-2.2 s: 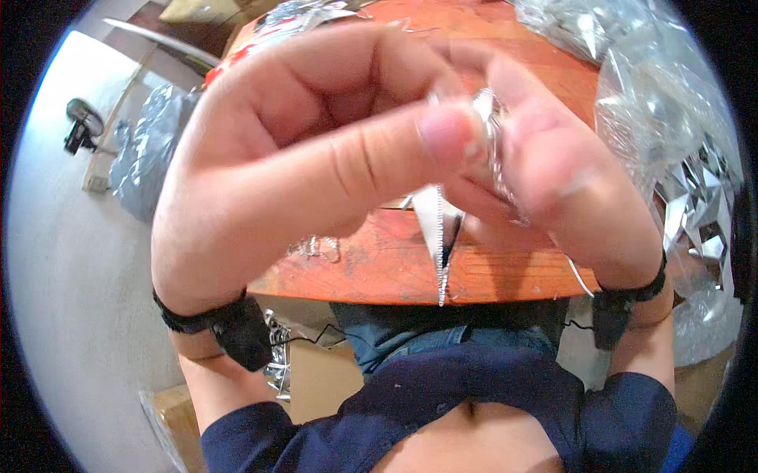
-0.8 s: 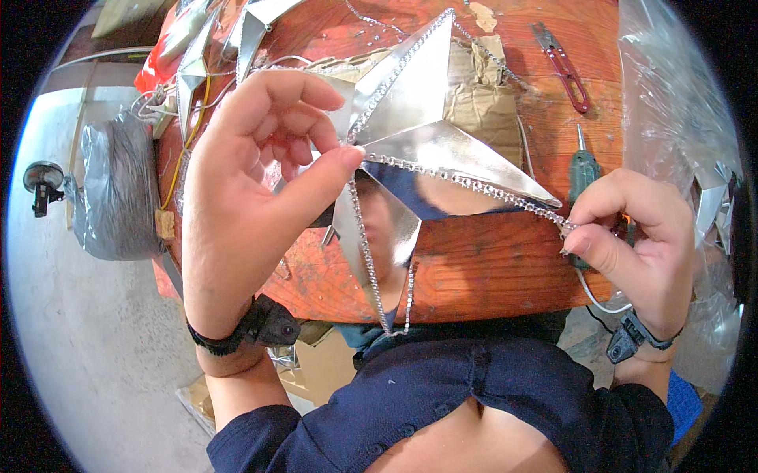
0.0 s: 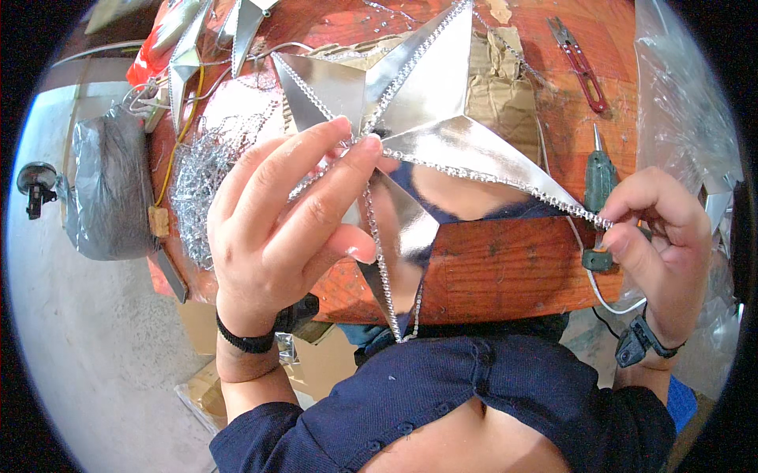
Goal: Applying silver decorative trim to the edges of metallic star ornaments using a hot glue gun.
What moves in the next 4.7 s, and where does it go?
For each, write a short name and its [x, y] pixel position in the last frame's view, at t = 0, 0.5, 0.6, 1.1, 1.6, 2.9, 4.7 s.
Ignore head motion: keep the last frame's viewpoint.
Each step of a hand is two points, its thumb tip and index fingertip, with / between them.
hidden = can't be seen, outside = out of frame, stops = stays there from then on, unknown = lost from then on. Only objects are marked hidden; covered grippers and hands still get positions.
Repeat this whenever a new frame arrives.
silver metallic star ornament: [373, 144] [384, 147] [387, 144] [407, 144] [401, 145] [321, 181] outside
silver beaded trim strip: [486, 177] [483, 182] [482, 182] [483, 184] [480, 181] [433, 166] hidden
left hand: [385, 238]/[372, 149] [392, 240]/[357, 152] [393, 245]/[354, 149] [396, 248]/[347, 146] [396, 248]/[350, 146] [179, 147]/[186, 144] [280, 143]/[273, 142]
right hand: [606, 235]/[614, 218] [606, 225]/[609, 218] [604, 224]/[608, 221] [598, 226]/[605, 231] [593, 223]/[599, 229] [485, 221]/[506, 166] unknown

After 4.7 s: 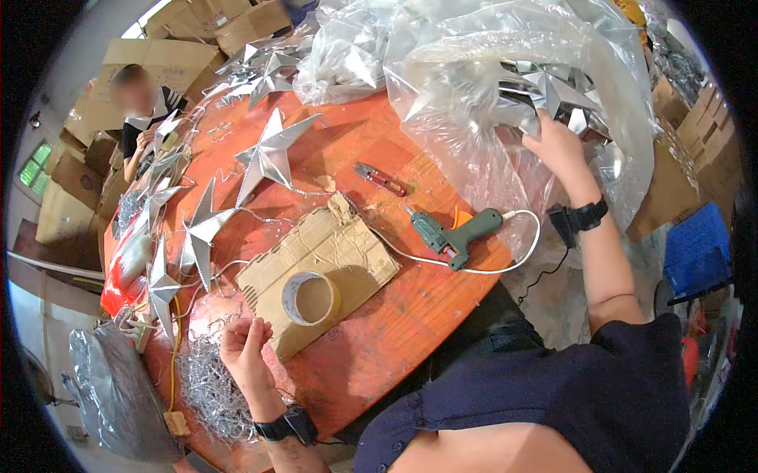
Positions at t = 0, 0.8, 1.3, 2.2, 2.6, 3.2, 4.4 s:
silver metallic star ornament: [547, 88] [554, 108] [453, 195] [321, 291] [323, 285] [334, 285] [330, 285]
green hot glue gun: [450, 234] [450, 234] [450, 234] [450, 234] [462, 227] [405, 255] [428, 288]
left hand: [255, 322]/[250, 323] [244, 320]/[243, 313] [270, 317]/[269, 324] [261, 328]/[258, 308] [277, 329]/[265, 315] [292, 337]/[279, 324] [293, 337]/[280, 327]
right hand: [528, 139]/[543, 112] [565, 100]/[566, 104] [535, 251]/[497, 189] [470, 243]/[439, 211] [490, 226]/[457, 208] [422, 315]/[396, 252] [466, 346]/[412, 266]

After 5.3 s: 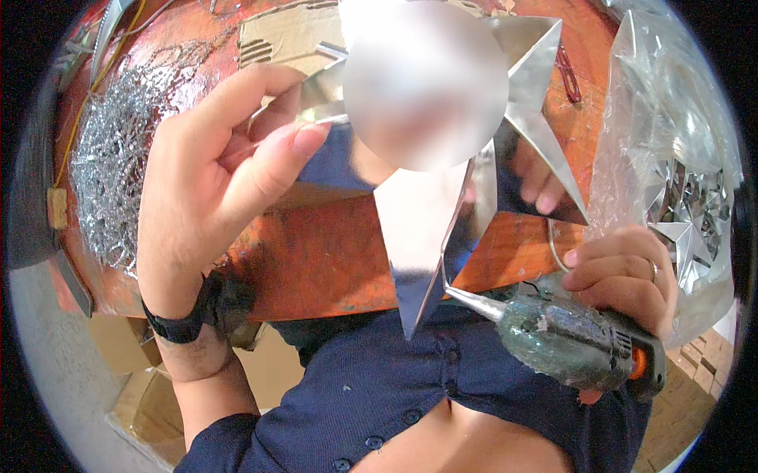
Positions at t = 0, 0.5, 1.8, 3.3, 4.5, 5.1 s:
silver metallic star ornament: [474, 136] [481, 128] [434, 126] stops
silver beaded trim strip: hidden hidden hidden [555, 330] [515, 201] [511, 138]
green hot glue gun: [568, 341] [547, 355] [581, 176] [590, 156] stops
left hand: [307, 132]/[285, 105] [299, 108]/[295, 78] [356, 316]/[359, 283] [270, 325]/[275, 297] [366, 166]/[339, 93] [348, 84]/outside
right hand: [560, 372]/[590, 291] [537, 410]/[573, 312] [598, 217]/[603, 180] [642, 339]/[602, 342] [588, 237]/[580, 247] [595, 187]/[587, 201]

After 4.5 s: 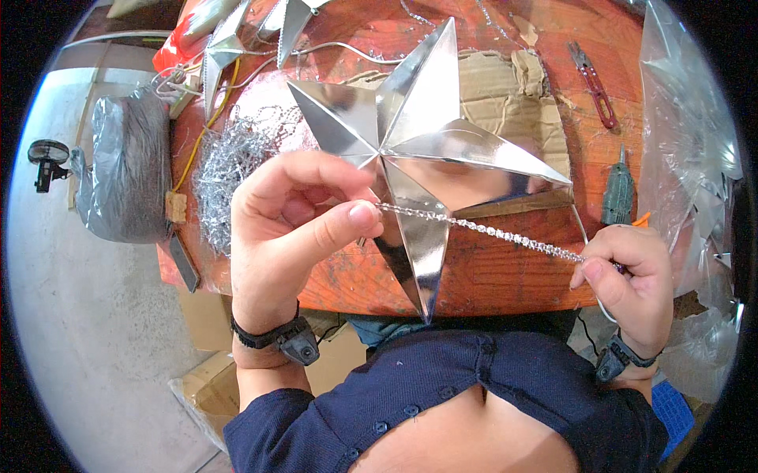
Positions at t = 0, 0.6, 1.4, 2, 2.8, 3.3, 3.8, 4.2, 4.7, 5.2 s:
silver metallic star ornament: [381, 153] [381, 153] [381, 153] [391, 158] [378, 157] [373, 157] [370, 153] [366, 152] stops
silver beaded trim strip: [483, 229] [482, 185] [478, 173] [483, 174] [474, 181] [473, 178] [473, 171] [474, 166] [505, 150] [505, 150]
green hot glue gun: [618, 195] [618, 195] [618, 195] [618, 195] [618, 195] [618, 195] [618, 195] [618, 195] [618, 219] hidden
left hand: [368, 210]/[355, 173] [362, 166]/[358, 109] [363, 180]/[354, 140] [389, 209]/[387, 161] [388, 210]/[372, 158] [389, 210]/[373, 159] [380, 203]/[377, 159] [386, 210]/[370, 155] [134, 187]/[130, 178] [299, 162]/[285, 162]
right hand: [590, 265]/[587, 276] [597, 215]/[598, 230] [599, 190]/[600, 206] [588, 188]/[596, 201] [580, 190]/[585, 206] [577, 193]/[580, 201] [576, 184]/[575, 186] [589, 186]/[581, 178] [634, 267]/[641, 217] [720, 261]/[732, 235]

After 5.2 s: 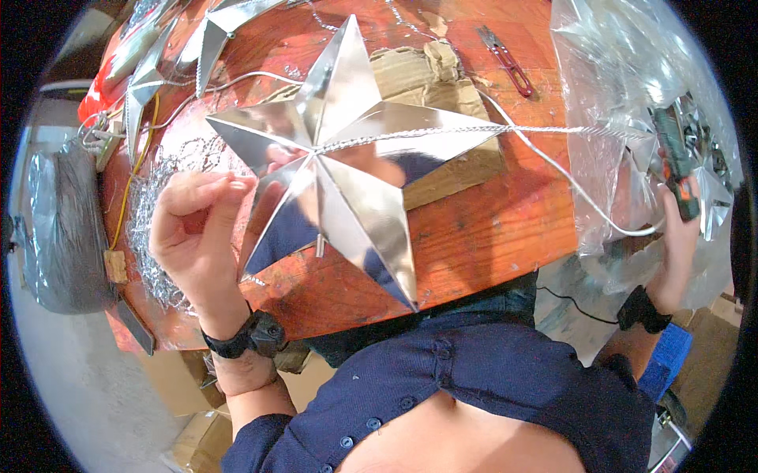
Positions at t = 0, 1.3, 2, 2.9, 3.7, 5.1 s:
green hot glue gun: [675, 156] [719, 159] [465, 168] [483, 167] [513, 112] [462, 333]
clear plastic bag of stars: [646, 136] [646, 136] [646, 136] [646, 136] [646, 136] [721, 165]
left hand: [229, 187]/[216, 188] [236, 188]/[220, 192] [217, 185]/[197, 192] [204, 184]/[204, 178] [325, 332]/[242, 327] [532, 374]/[450, 196]
right hand: [664, 185]/[670, 159] [709, 202]/[706, 180] [524, 244]/[494, 143] [507, 190]/[510, 137] [500, 213]/[533, 60] [652, 127]/[646, 105]

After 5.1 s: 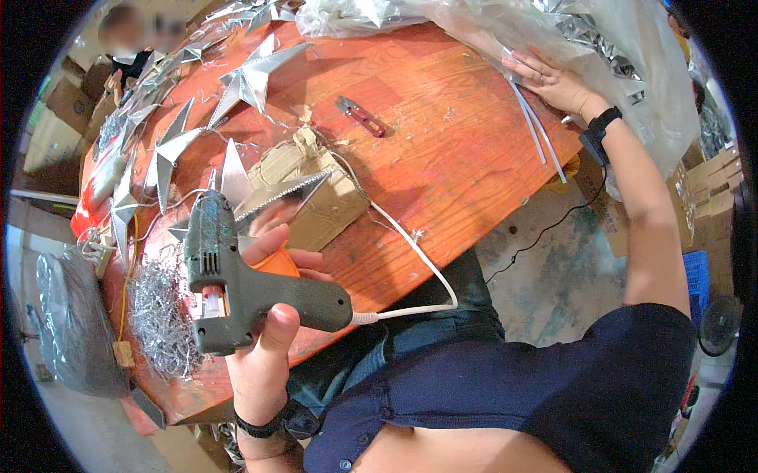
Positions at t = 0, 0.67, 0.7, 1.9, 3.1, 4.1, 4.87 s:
green hot glue gun: [235, 284] [226, 300] [226, 298] [319, 179] [366, 171] [337, 154] [326, 111]
long translucent glue stick: [542, 136] [450, 134] [436, 135] [494, 199] [541, 261] [531, 294] hidden
short translucent glue stick: [529, 124] [428, 115] [410, 121] [325, 117] stops
clear plastic bag of stars: [604, 65] [545, 74] stops
left hand: [293, 310]/[277, 234] [283, 322]/[271, 244] [282, 320]/[271, 243] [368, 224]/[348, 190] [410, 215]/[359, 213] [374, 200]/[323, 198] [167, 258]/[163, 253]
right hand: [533, 89]/[515, 73] [479, 129]/[483, 127] [463, 134]/[468, 132] unknown

